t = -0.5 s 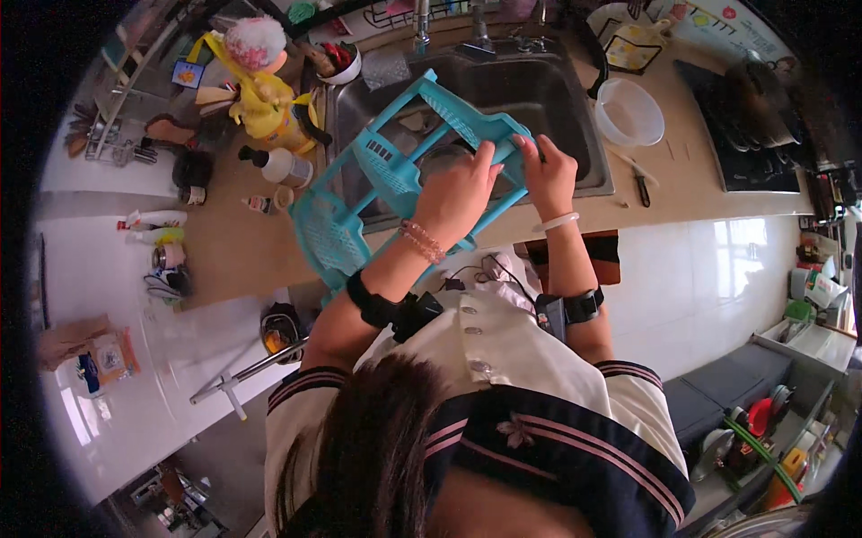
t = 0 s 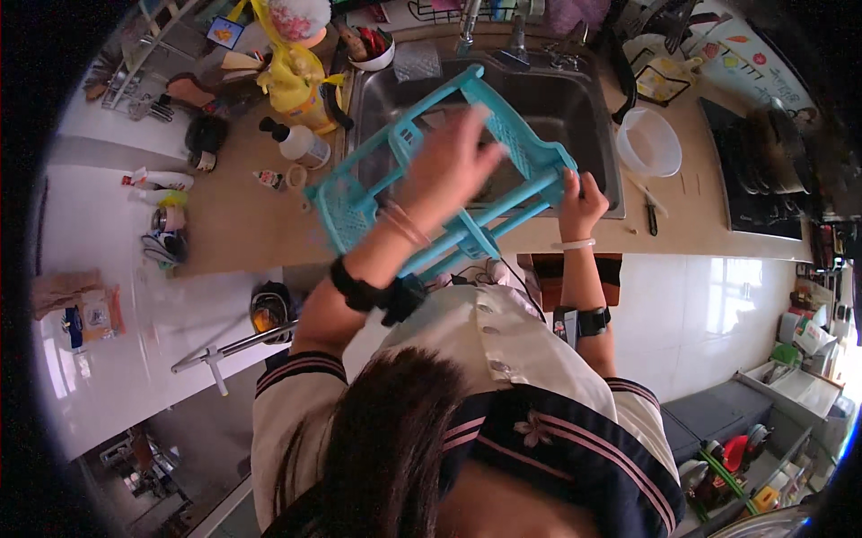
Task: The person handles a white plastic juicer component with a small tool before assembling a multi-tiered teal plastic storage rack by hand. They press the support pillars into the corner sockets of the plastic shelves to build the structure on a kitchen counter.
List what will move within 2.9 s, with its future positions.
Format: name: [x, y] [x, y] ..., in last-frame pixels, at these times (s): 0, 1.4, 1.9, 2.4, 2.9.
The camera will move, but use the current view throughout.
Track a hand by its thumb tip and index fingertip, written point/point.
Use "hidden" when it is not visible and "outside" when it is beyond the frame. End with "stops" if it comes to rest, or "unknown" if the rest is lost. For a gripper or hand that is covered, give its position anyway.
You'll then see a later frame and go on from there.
teal plastic tiered storage rack: [434, 182] [428, 190] [423, 200] [433, 235] [421, 243]
left hand: [499, 145]/[485, 109] [523, 206]/[509, 189] [411, 117]/[377, 63] [469, 152]/[456, 131] [470, 169]/[451, 158]
right hand: [565, 166]/[574, 185] [585, 81]/[572, 111] [562, 143]/[559, 153] [530, 126]/[549, 142] [532, 112]/[542, 112]

